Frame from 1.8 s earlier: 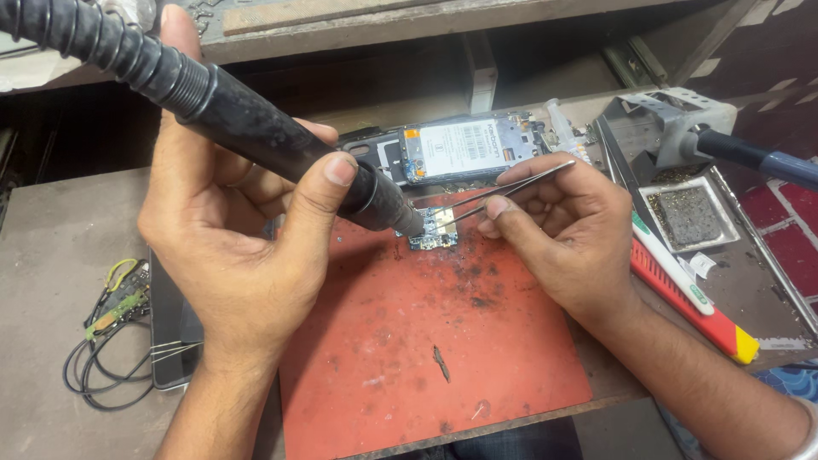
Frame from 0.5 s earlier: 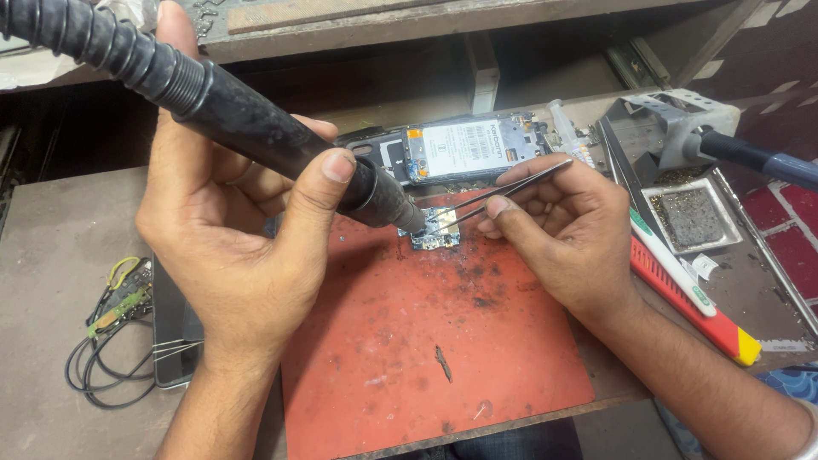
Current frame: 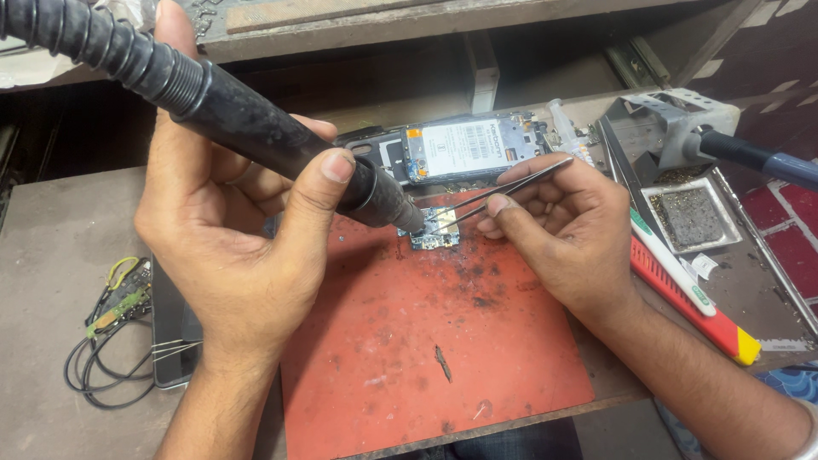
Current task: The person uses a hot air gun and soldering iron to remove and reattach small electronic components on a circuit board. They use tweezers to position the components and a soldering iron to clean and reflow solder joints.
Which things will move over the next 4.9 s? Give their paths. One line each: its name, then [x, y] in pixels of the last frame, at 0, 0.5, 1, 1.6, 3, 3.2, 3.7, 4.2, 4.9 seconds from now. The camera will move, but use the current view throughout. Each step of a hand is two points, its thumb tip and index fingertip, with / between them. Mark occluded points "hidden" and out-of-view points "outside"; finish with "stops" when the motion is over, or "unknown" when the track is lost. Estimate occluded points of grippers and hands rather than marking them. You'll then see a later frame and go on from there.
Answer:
black hot air gun: [275, 138] [275, 137] [275, 138] [271, 137] [265, 135] [265, 135] [247, 128] [266, 122] [278, 126]
metal tweezers: [501, 192] [501, 191] [502, 192] [513, 186] [545, 170] [547, 169] [601, 120] [532, 186] [559, 202]
small square chip: [431, 226] [431, 226] [430, 225] [432, 217] [466, 202] [463, 196] stops
left hand: [336, 147]/[169, 25] [338, 146]/[169, 20] [337, 151]/[171, 32] [333, 151]/[172, 32] [331, 145]/[157, 26] [331, 142]/[158, 22] [322, 140]/[156, 27] [328, 154]/[214, 52] [321, 140]/[292, 125]
right hand: [502, 200]/[505, 179] [502, 200]/[505, 178] [504, 200]/[504, 179] [512, 195]/[514, 173] [534, 175]/[542, 159] [540, 178]/[546, 159] [583, 122]/[578, 104] [550, 194]/[545, 179] [746, 192]/[768, 213]

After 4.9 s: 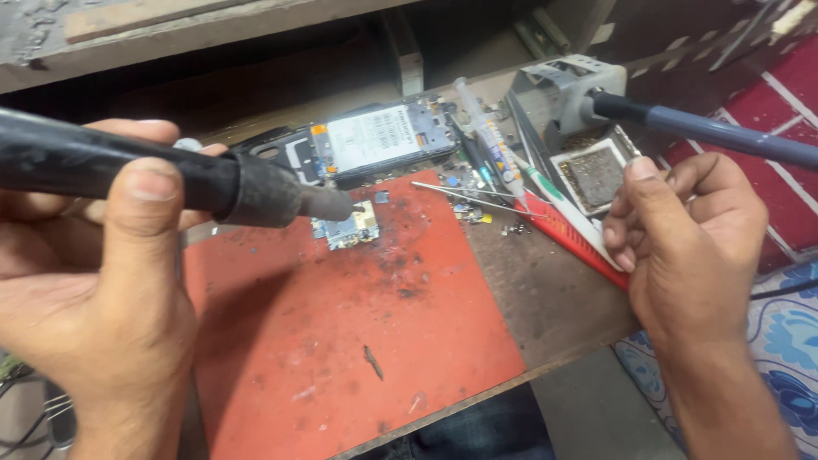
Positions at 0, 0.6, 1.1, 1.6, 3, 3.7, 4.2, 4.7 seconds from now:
black hot air gun: [109, 166] [311, 39] [391, 11] [392, 41] [408, 46] [405, 45] [409, 44] [412, 45]
blue soldering iron: [677, 123] [786, 122] outside [726, 182] [739, 171] [737, 155] [738, 168] [738, 163]
left hand: [166, 175]/[134, 161] [387, 70]/[335, 32] [455, 51]/outside [469, 66]/outside [482, 77]/[387, 1] [487, 70]/outside stops
right hand: [644, 164]/[668, 181] [715, 103]/[730, 91] [778, 117]/[775, 140] [672, 125]/[660, 137] [688, 124]/[663, 131] [693, 120]/[668, 126] [687, 125]/[660, 134] [686, 122]/[662, 128]

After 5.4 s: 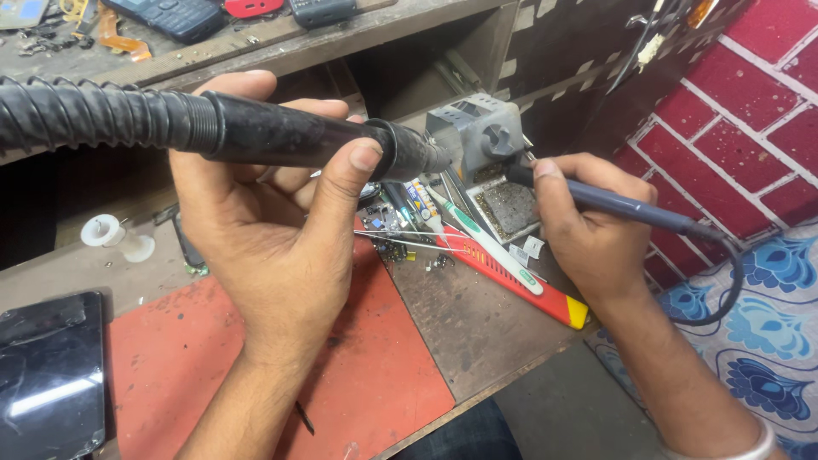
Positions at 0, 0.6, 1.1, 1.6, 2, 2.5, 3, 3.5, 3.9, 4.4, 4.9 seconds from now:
black hot air gun: [294, 137] [294, 134] [292, 138] [288, 137] [289, 136] [296, 138] [243, 101] outside outside outside outside
blue soldering iron: [594, 198] [597, 187] [607, 196] [588, 197] [595, 196] [594, 194] [652, 191] [488, 213] [399, 254] [392, 265] [391, 266]
left hand: [364, 148]/[263, 94] [364, 145]/[263, 91] [359, 145]/[259, 87] [357, 146]/[258, 90] [357, 146]/[258, 90] [364, 146]/[261, 84] [327, 112]/[207, 58] [117, 231]/outside [87, 257]/outside [84, 253]/outside [81, 260]/outside
right hand: [547, 166]/[537, 166] [556, 162]/[541, 163] [568, 167]/[550, 176] [545, 167]/[532, 172] [547, 166]/[528, 170] [552, 162]/[536, 168] [615, 175]/[585, 168] [442, 206]/[431, 200] [340, 271]/[336, 257] [340, 279]/[337, 265] [339, 280]/[337, 268]

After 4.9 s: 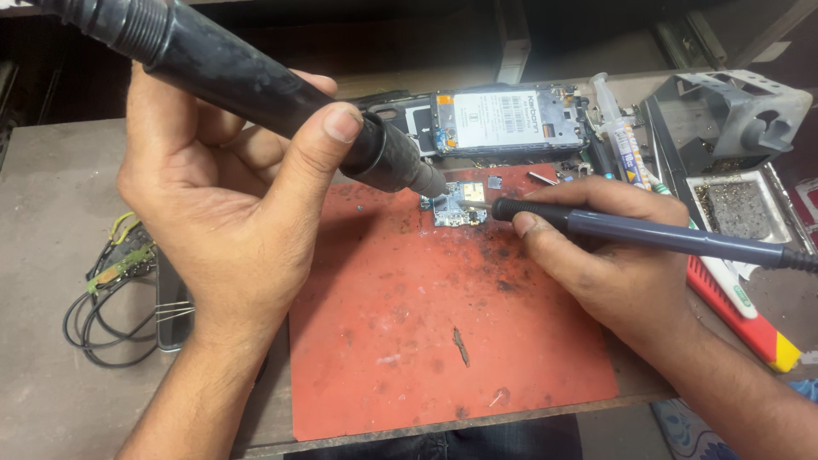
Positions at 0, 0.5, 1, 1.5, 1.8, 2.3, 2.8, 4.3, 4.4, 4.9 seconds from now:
left hand: [333, 111]/[241, 40] [335, 114]/[222, 13] [339, 107]/outside [336, 108]/[202, 1] [339, 109]/outside [340, 105]/outside [339, 109]/outside [337, 109]/outside stops

